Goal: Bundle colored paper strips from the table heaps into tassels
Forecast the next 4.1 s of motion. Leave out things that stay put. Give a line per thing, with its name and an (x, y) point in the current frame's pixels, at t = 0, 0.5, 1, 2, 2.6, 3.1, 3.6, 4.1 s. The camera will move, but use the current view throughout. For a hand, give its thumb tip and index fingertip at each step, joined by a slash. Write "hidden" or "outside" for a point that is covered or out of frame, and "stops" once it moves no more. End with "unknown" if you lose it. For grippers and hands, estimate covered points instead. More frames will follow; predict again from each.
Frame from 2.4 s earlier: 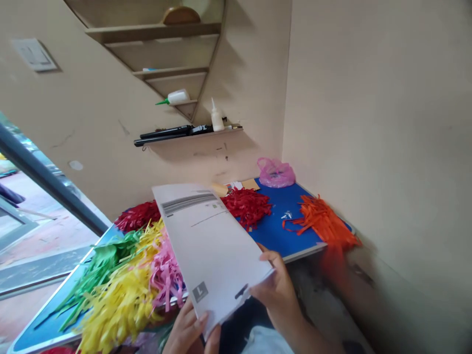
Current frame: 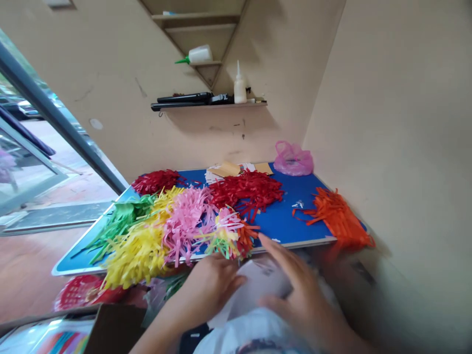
white packet printed with colorful bunting: (251, 287) (268, 275) (265, 272) (250, 278) (256, 280) (261, 275) (265, 275) (268, 277)
left hand: (243, 273)/(235, 285) outside unknown
right hand: (264, 307)/(259, 278) (276, 246)/(279, 252) (277, 249)/(281, 257) (265, 252)/(263, 255) (275, 250)/(267, 258) (284, 239)/(279, 247) (293, 237)/(288, 243) (298, 246)/(291, 250)

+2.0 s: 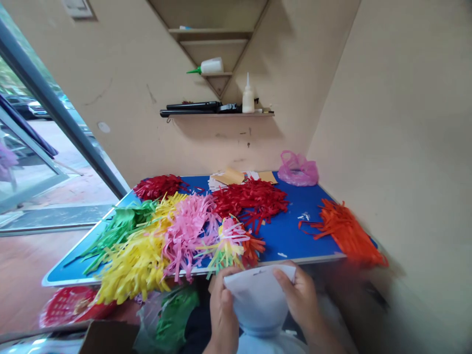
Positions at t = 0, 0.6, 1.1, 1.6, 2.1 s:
white packet printed with colorful bunting: (260, 297) (267, 301) (271, 293) (275, 294) (279, 297)
left hand: (226, 281)/(237, 274) (233, 281)/(240, 280) (249, 286)/(249, 274) (251, 295)/(250, 275) (253, 307)/(253, 285)
right hand: (275, 268)/(271, 271) (287, 267)/(277, 274) (295, 253)/(288, 261) (305, 252)/(298, 258) (310, 262)/(301, 265)

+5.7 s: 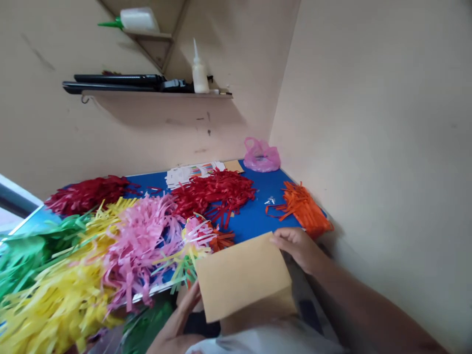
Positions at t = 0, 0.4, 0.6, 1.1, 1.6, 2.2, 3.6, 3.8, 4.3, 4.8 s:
white packet printed with colorful bunting: hidden outside (250, 352) (252, 352) (253, 339) (246, 294) (242, 276) (242, 285) (264, 292) (239, 273)
folded tan paper sheet: (245, 280) (247, 294) (242, 298) (229, 309) (211, 322) (235, 249) (231, 241) (232, 238) (255, 250) (225, 208)
right hand: (268, 237)/(279, 252) (278, 251)/(292, 265) (271, 251)/(276, 263) (228, 288)/(226, 295) (227, 308)/(223, 309) (271, 250)/(270, 253) (228, 289)/(228, 297) (253, 263)/(267, 247) (299, 265)/(315, 230) unknown

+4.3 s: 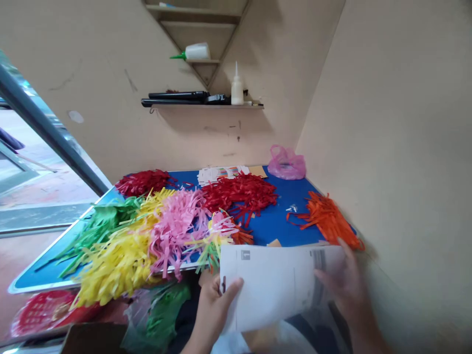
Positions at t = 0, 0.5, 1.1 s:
white packet printed with colorful bunting: (279, 285) (259, 260) (232, 229)
folded tan paper sheet: (274, 244) (251, 202) (213, 176)
left hand: (240, 278)/(240, 281) (224, 200)/(229, 206) (223, 253)/(215, 218)

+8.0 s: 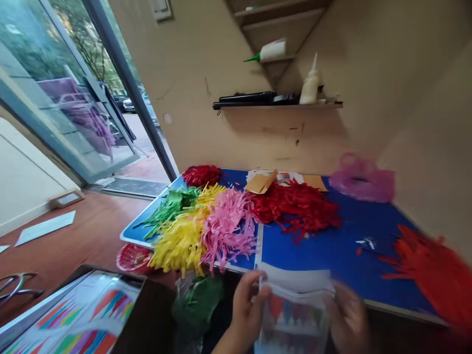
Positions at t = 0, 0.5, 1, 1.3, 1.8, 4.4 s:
white packet printed with colorful bunting: (294, 311) (288, 297) (283, 309) (288, 309) (293, 317) (276, 337)
left hand: (263, 288)/(260, 274) (266, 282)/(271, 279) (262, 272)/(269, 265) (261, 272)/(268, 263) (274, 282)/(275, 276) (299, 306)/(310, 296)

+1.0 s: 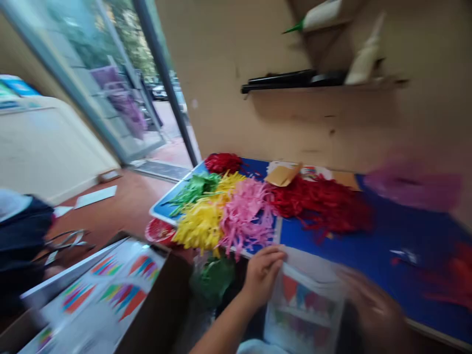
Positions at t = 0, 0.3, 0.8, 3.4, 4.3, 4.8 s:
white packet printed with colorful bunting: (304, 303) (310, 304) (316, 314) (296, 328) (327, 340) (304, 337)
left hand: (284, 263)/(292, 258) (283, 263)/(291, 256) (297, 276)/(298, 270) (325, 304)/(337, 298) (340, 312)/(363, 314) (333, 330)/(336, 317)
right hand: (345, 285)/(337, 278) (349, 283)/(344, 267) (341, 292)/(332, 277) (324, 308)/(323, 297) (332, 321)/(323, 298) unknown

